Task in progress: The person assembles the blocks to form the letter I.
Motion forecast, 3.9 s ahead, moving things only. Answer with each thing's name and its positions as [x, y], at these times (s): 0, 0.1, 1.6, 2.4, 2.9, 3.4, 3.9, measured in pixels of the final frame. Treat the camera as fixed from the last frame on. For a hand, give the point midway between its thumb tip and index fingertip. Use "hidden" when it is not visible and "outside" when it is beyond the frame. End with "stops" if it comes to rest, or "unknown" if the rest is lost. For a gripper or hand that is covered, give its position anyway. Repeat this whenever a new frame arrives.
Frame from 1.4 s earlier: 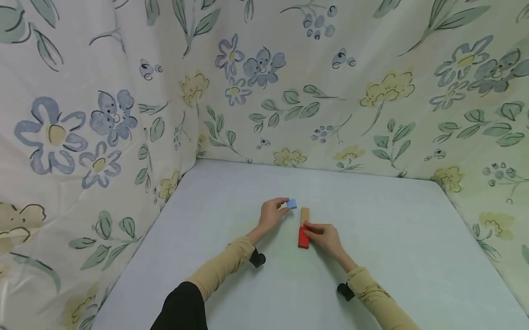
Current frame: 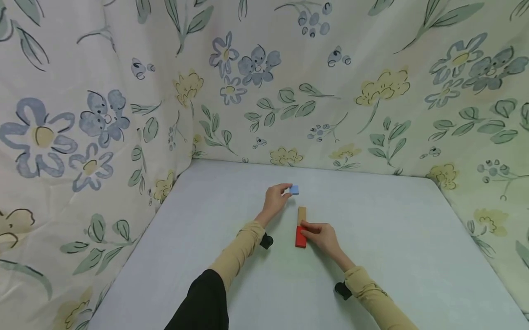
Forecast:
small blue block: [294, 190] [295, 190] [302, 197] stops
left hand: [292, 190] [292, 190] [300, 197] stops

